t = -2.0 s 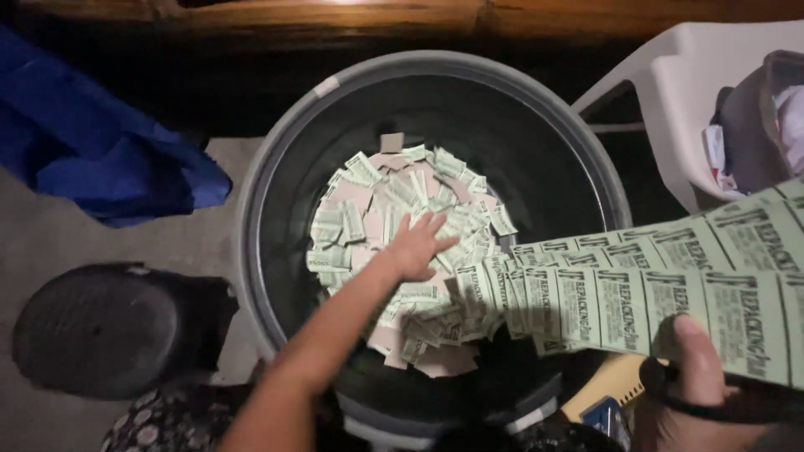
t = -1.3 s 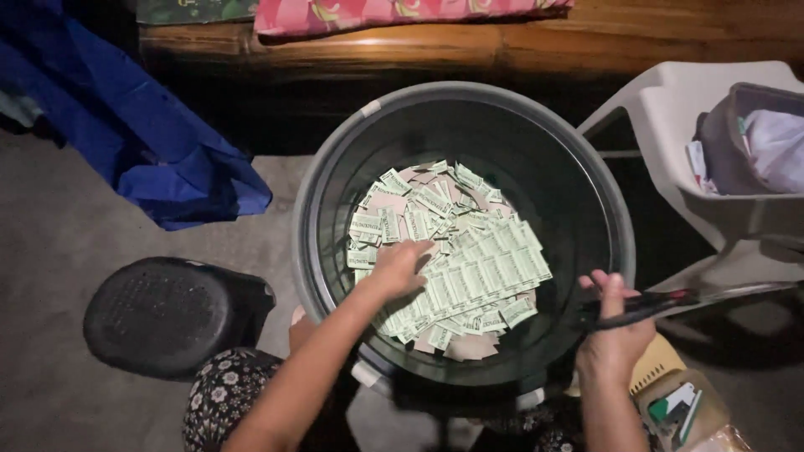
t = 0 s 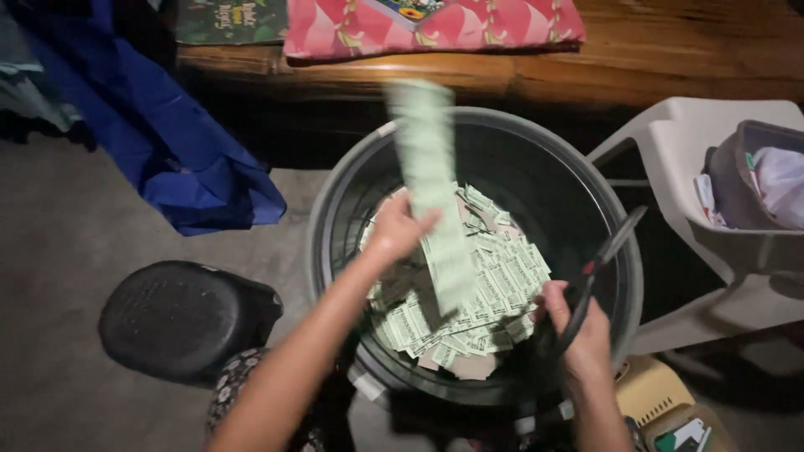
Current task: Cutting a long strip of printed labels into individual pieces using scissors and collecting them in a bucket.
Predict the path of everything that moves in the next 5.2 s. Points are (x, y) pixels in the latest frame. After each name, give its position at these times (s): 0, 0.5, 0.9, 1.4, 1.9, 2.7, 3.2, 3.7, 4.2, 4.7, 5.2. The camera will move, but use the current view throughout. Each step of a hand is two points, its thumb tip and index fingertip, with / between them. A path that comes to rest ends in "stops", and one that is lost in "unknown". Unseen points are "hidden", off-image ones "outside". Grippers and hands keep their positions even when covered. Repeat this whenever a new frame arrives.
black scissors with red pivot: (590, 270) (528, 253) (466, 293) (458, 276) (461, 269) (443, 280) (449, 273) (465, 263) (466, 264) (446, 275) (440, 276)
green printed label strip: (433, 195) (393, 235) (369, 205) (372, 212) (384, 221) (379, 222) (392, 221) (387, 210) (399, 220) (368, 206) (389, 212)
left hand: (436, 221)/(426, 205) (432, 253)/(429, 289) (410, 211)/(412, 262) (412, 215)/(412, 269) (424, 229)/(433, 267) (424, 222)/(435, 257) (438, 230)/(441, 268) (435, 223)/(422, 242) (407, 218)/(408, 227) (376, 202)/(377, 215) (395, 211)/(407, 246)
right hand: (550, 292)/(546, 292) (489, 281)/(498, 272) (479, 315)/(450, 330) (463, 295)/(451, 326) (468, 285)/(447, 315) (453, 297)/(427, 320) (456, 291)/(439, 320) (479, 278)/(447, 302) (477, 276)/(452, 304) (464, 289)/(422, 308) (457, 291)/(421, 315)

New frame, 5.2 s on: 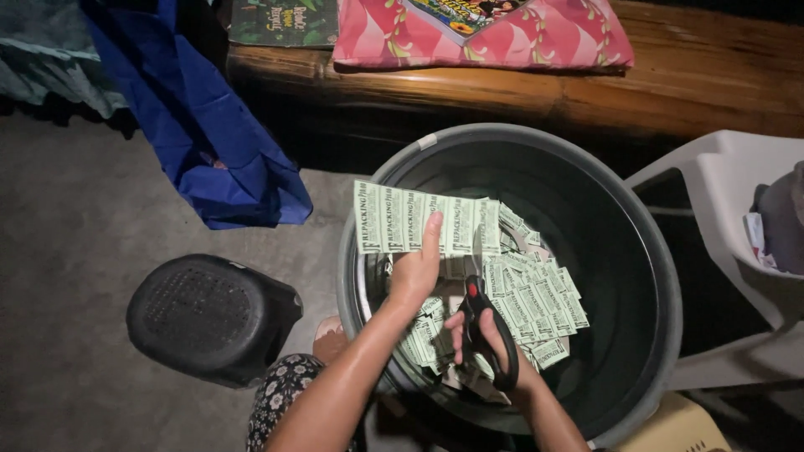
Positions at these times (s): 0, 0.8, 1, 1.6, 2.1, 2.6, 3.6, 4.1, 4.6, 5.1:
black scissors with red pivot: (472, 290) (495, 286) (500, 279) (474, 288) (485, 283) (499, 275) (477, 290) (499, 277) (470, 293) (473, 290)
green printed label strip: (426, 221) (444, 239) (442, 227) (441, 220) (452, 234) (454, 235) (461, 238) (467, 236) (458, 223) (465, 230)
left hand: (434, 220)/(438, 255) (465, 244)/(460, 269) (443, 225)/(449, 230) (433, 219)/(438, 255) (446, 229)/(436, 244) (452, 235)/(442, 235) (465, 239)/(463, 294) (448, 223)/(452, 228) (440, 220)/(447, 223) (444, 225)/(444, 238)
right hand: (490, 308)/(449, 328) (510, 293)/(474, 316) (511, 292)/(484, 318) (492, 304)/(448, 321) (497, 301)/(462, 322) (502, 294)/(478, 320) (486, 307)/(461, 332) (505, 295)/(481, 321) (486, 314)/(445, 328) (479, 311)/(456, 336)

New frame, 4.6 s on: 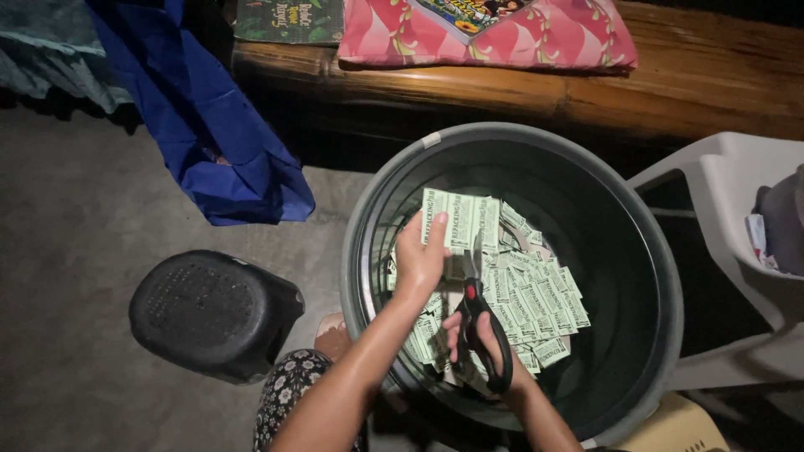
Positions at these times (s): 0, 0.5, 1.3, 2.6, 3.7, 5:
black scissors with red pivot: (471, 291) (474, 288) (486, 283) (488, 284) (641, 276) (595, 272)
green printed label strip: (460, 221) (467, 228) (459, 225) (482, 249) hidden hidden
green printed label strip: hidden hidden hidden hidden (477, 296) (397, 205)
left hand: (442, 218)/(449, 221) (446, 223)/(446, 236) (446, 221)/(452, 235) (482, 248)/(475, 271) (467, 331)/(464, 294) (455, 231)/(451, 250)
right hand: (487, 312)/(446, 326) (480, 309)/(457, 334) (493, 304)/(462, 321) (499, 297)/(468, 320) (615, 303)/(588, 312) (593, 298)/(550, 298)

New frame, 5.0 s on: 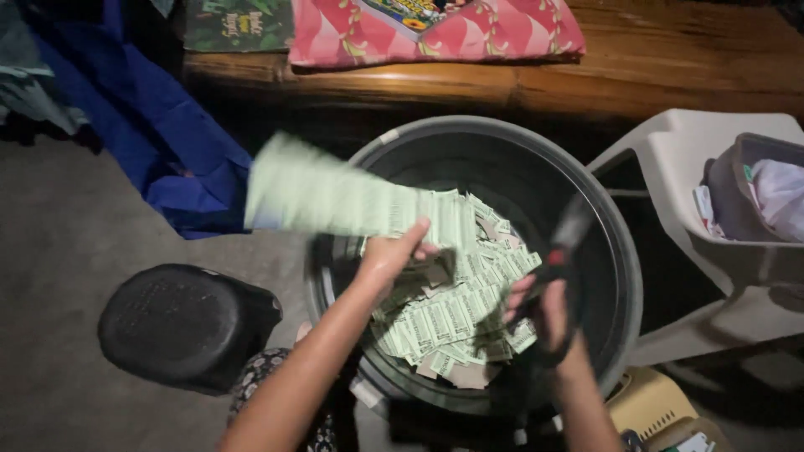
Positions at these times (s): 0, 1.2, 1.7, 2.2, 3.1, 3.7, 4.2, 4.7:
black scissors with red pivot: (557, 259) (465, 285) (480, 277) (447, 297) (460, 281) (478, 271) (474, 274) (457, 286)
green printed label strip: (364, 207) (381, 221) (400, 237) (363, 227) (391, 235) (407, 223) (386, 211) (403, 218)
left hand: (422, 229)/(420, 248) (422, 225)/(434, 274) (443, 247)/(451, 292) (418, 223)/(431, 257) (451, 250)/(447, 281) (405, 220)/(404, 228) (386, 208)/(389, 221) (401, 213)/(412, 260)
right hand: (556, 284)/(517, 288) (474, 305)/(454, 334) (489, 292)/(460, 316) (460, 320)/(431, 338) (472, 300)/(445, 325) (494, 288)/(463, 315) (483, 295)/(458, 318) (476, 302)/(436, 324)

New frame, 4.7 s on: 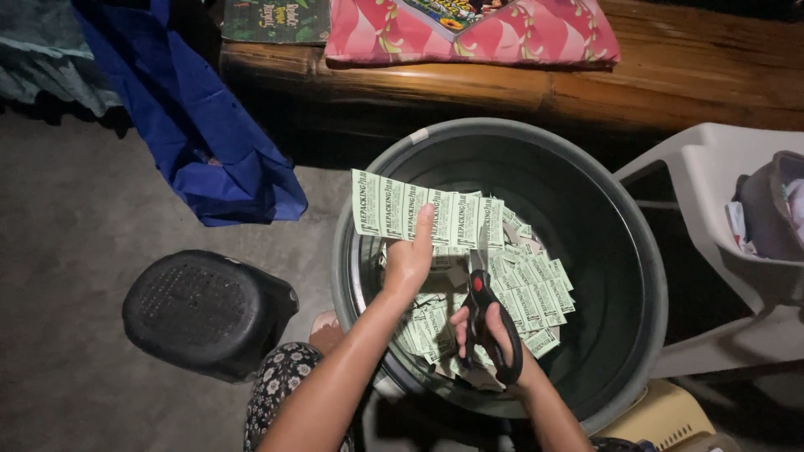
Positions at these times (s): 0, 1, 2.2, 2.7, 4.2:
black scissors with red pivot: (477, 285) (493, 277) (465, 291) (475, 286) (474, 284)
green printed label strip: (427, 215) (445, 232) (436, 224) (442, 233) (450, 221)
left hand: (427, 210)/(433, 257) (453, 234)/(444, 283) (446, 224)/(432, 226) (461, 236)/(457, 275) (428, 215)/(436, 223)
right hand: (497, 302)/(454, 321) (502, 289)/(476, 314) (478, 310)/(452, 336) (487, 301)/(462, 329) (483, 304)/(462, 333)

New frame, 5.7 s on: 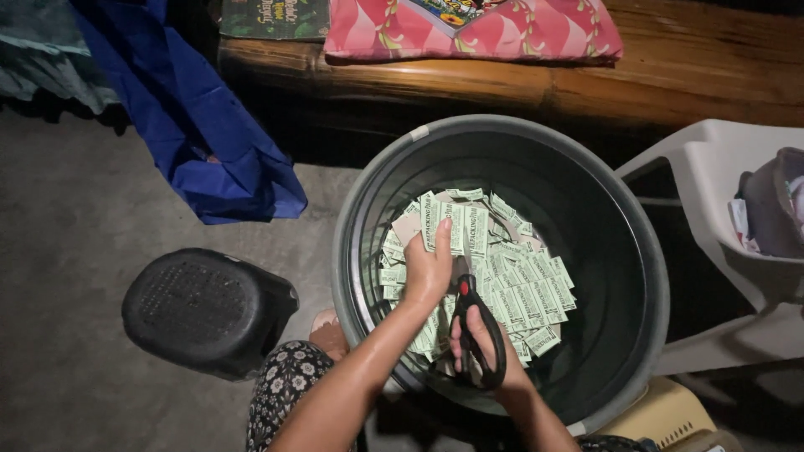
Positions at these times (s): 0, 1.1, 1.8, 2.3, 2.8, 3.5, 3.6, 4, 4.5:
black scissors with red pivot: (464, 288) (482, 284) (467, 290) (466, 288) (495, 274) (608, 261) (605, 263) (596, 261) (585, 267)
green printed label strip: (454, 226) (452, 217) (465, 226) (463, 231) (479, 248) hidden hidden hidden hidden
green printed label strip: hidden hidden hidden hidden hidden hidden hidden (491, 294) (446, 220)
left hand: (446, 223)/(451, 244) (435, 216)/(437, 232) (450, 224)/(451, 233) (455, 228)/(458, 240) (472, 243)/(470, 261) (482, 334)/(482, 292) (483, 334)/(481, 287) (483, 313)/(484, 279) (442, 220)/(447, 232)
right hand: (476, 306)/(454, 334) (493, 303)/(457, 320) (486, 309)/(443, 326) (477, 309)/(451, 329) (499, 294)/(479, 317) (583, 287)/(558, 299) (579, 289)/(556, 302) (571, 290)/(551, 307) (557, 295)/(540, 305)

